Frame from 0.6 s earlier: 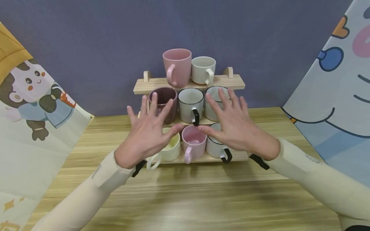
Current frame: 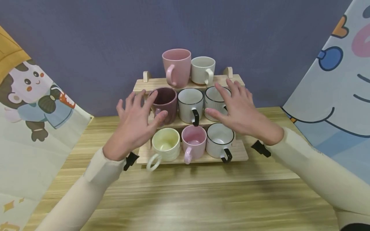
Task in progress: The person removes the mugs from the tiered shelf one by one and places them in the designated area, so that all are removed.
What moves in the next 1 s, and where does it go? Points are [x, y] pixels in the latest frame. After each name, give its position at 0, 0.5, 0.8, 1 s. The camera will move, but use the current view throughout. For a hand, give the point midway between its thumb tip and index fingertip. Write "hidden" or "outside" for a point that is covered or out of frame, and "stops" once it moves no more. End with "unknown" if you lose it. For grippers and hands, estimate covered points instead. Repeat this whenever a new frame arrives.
left hand: [162, 100] [141, 101] [140, 107] [141, 110]
right hand: [213, 95] [221, 76] [216, 65] [214, 61]

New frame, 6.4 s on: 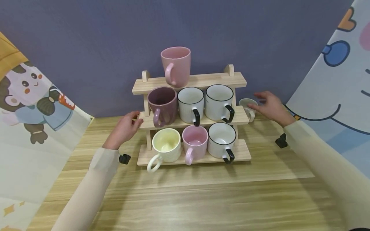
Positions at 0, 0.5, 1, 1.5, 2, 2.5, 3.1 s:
left hand: [141, 115] [141, 115] [141, 115] [141, 115] [135, 98] [151, 71] unknown
right hand: [254, 100] [245, 110] [241, 115] stops

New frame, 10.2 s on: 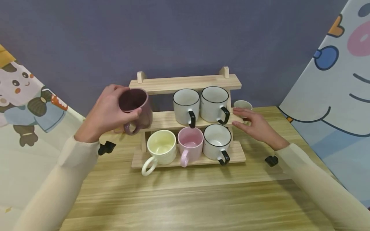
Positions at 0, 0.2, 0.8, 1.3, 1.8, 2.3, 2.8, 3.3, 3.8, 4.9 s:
dark purple mug: [136, 109] [127, 113] [108, 126] [113, 136] [120, 140] [122, 140] [120, 138] [120, 135] [120, 133] [126, 131]
left hand: [135, 101] [126, 106] [105, 120] [111, 132] [118, 136] [122, 136] [116, 133] [113, 131] [112, 130] [140, 110]

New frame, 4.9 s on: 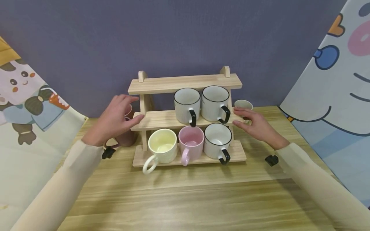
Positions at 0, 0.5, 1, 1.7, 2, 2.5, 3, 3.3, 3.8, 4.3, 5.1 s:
white mug with black rim and handle: [187, 106] [187, 106] [188, 106] [185, 102] [175, 98] [141, 103] [113, 122] [110, 138] [117, 155] [120, 159] [118, 157]
left hand: [140, 109] [176, 98] [191, 98] [187, 97] [175, 89] [140, 92] [109, 111] [107, 130] [116, 149] [119, 154] [113, 150]

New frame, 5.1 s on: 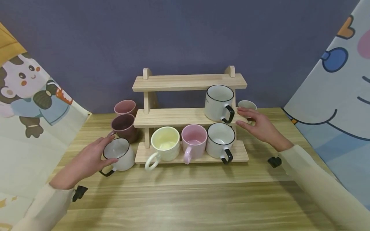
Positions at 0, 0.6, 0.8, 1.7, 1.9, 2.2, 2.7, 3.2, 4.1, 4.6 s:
white mug with black rim and handle: [219, 103] [219, 103] [219, 103] [219, 103] [219, 103] [219, 103] [219, 103] [219, 103] [239, 101] [270, 112]
left hand: [116, 148] [115, 145] [115, 145] [124, 137] [128, 135] [133, 132] [136, 130] stops

